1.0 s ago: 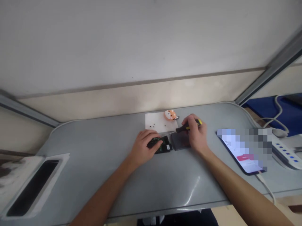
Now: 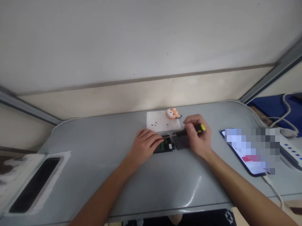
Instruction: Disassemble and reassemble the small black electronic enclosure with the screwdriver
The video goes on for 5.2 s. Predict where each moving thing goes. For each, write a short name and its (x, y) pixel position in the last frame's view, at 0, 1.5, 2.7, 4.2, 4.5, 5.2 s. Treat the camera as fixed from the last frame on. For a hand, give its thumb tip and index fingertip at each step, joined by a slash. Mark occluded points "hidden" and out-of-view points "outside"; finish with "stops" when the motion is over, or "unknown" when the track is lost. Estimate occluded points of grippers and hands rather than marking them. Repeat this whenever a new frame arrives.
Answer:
black and yellow screwdriver: (185, 132) (181, 131) (174, 125) (182, 125) (174, 127) (180, 125)
left hand: (163, 139)/(162, 140) (166, 151)/(170, 138) (166, 150)/(167, 145) stops
right hand: (186, 124)/(185, 126) (175, 129)/(177, 130) (178, 116)/(173, 123) (180, 114)/(183, 122) (180, 114)/(175, 120) (179, 116)/(182, 122)

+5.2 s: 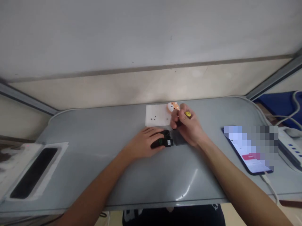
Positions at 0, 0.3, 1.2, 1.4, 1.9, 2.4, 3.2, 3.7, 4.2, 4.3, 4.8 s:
black and yellow screwdriver: (181, 121) (175, 122) (182, 117) (179, 121) (176, 120) (178, 122) (180, 118) (182, 113) (185, 109) (182, 111) (177, 115)
tiny black screw: (167, 121) (167, 121) (167, 121) (167, 121) (167, 121) (167, 121) (167, 121) (167, 121) (162, 120) (157, 124) (154, 129)
left hand: (165, 146)/(166, 139) (165, 147)/(165, 140) (166, 146)/(167, 139) (166, 146)/(167, 139) (166, 146)/(167, 139) (166, 146)/(167, 139) (166, 146)/(168, 138) (160, 137)/(164, 133) (150, 125)/(151, 123) (154, 128)/(154, 124) (155, 129)/(156, 129)
right hand: (180, 111)/(183, 118) (181, 109)/(177, 115) (191, 101)/(180, 113) (185, 108)/(184, 116) (183, 107)/(180, 114) (185, 109)/(182, 117) (182, 105)/(178, 115) unknown

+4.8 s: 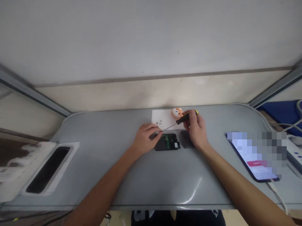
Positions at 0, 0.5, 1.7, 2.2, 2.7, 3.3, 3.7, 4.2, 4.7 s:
black and yellow screwdriver: (183, 119) (184, 117) (177, 124) (172, 127) (164, 123) (164, 122) (166, 123) stops
left hand: (161, 131)/(162, 132) (160, 131)/(161, 132) (153, 134)/(158, 137) stops
right hand: (191, 108)/(183, 115) (192, 108)/(183, 116) (180, 118)/(177, 121) (172, 123)/(172, 123) (157, 115)/(160, 120) (170, 109)/(162, 114) (166, 113)/(166, 119) (169, 110)/(165, 117) (165, 113)/(167, 115)

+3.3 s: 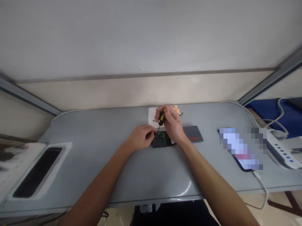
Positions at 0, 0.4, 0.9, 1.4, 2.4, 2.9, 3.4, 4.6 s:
right hand: (167, 106)/(159, 112) (163, 110)/(163, 116) (166, 107)/(162, 114) (162, 110)/(164, 112) (161, 112)/(164, 117) (163, 111)/(160, 118) (165, 109)/(164, 116) (172, 104)/(164, 113)

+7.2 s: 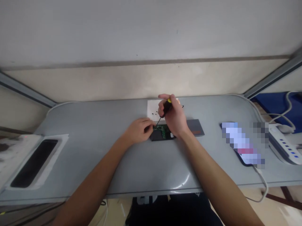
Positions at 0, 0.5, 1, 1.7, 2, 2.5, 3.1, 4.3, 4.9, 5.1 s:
black and yellow screwdriver: (166, 108) (164, 110) (165, 109) (166, 115) (165, 111) (165, 111) (167, 107) (164, 110) (162, 112) (168, 110)
right hand: (174, 93)/(162, 100) (170, 95)/(161, 101) (170, 95)/(161, 103) (166, 99)/(168, 108) (173, 94)/(163, 103) (169, 97)/(160, 105) (173, 94)/(163, 102) (168, 97)/(159, 101) (165, 99)/(161, 106) (165, 98)/(168, 104)

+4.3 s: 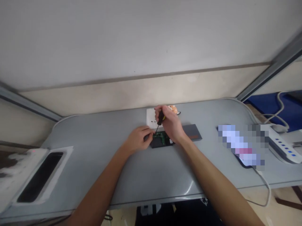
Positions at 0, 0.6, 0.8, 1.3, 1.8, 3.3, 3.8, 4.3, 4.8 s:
black and yellow screwdriver: (161, 118) (160, 120) (165, 118) (191, 135) (184, 138) (175, 117) (180, 116) (179, 122) (178, 122)
black enclosure base with circuit board: (162, 139) (162, 139) (163, 140) (161, 140) (165, 140) (166, 135) stops
dark gray enclosure cover: (191, 132) (191, 132) (191, 132) (184, 135) (176, 138) (167, 133) (164, 129) stops
left hand: (152, 134)/(156, 135) (152, 135)/(155, 136) (151, 136)/(155, 136) (154, 150)/(156, 131) (160, 150)/(161, 133) (156, 134)/(158, 134) (148, 128)/(153, 129) (153, 137)/(156, 129) (154, 137)/(157, 131)
right hand: (164, 107)/(156, 110) (161, 108)/(158, 115) (162, 108)/(165, 113) (189, 141)/(181, 129) (182, 144)/(176, 135) (176, 110)/(173, 117) (186, 106)/(179, 115) (181, 110)/(177, 119) (179, 111)/(177, 120)

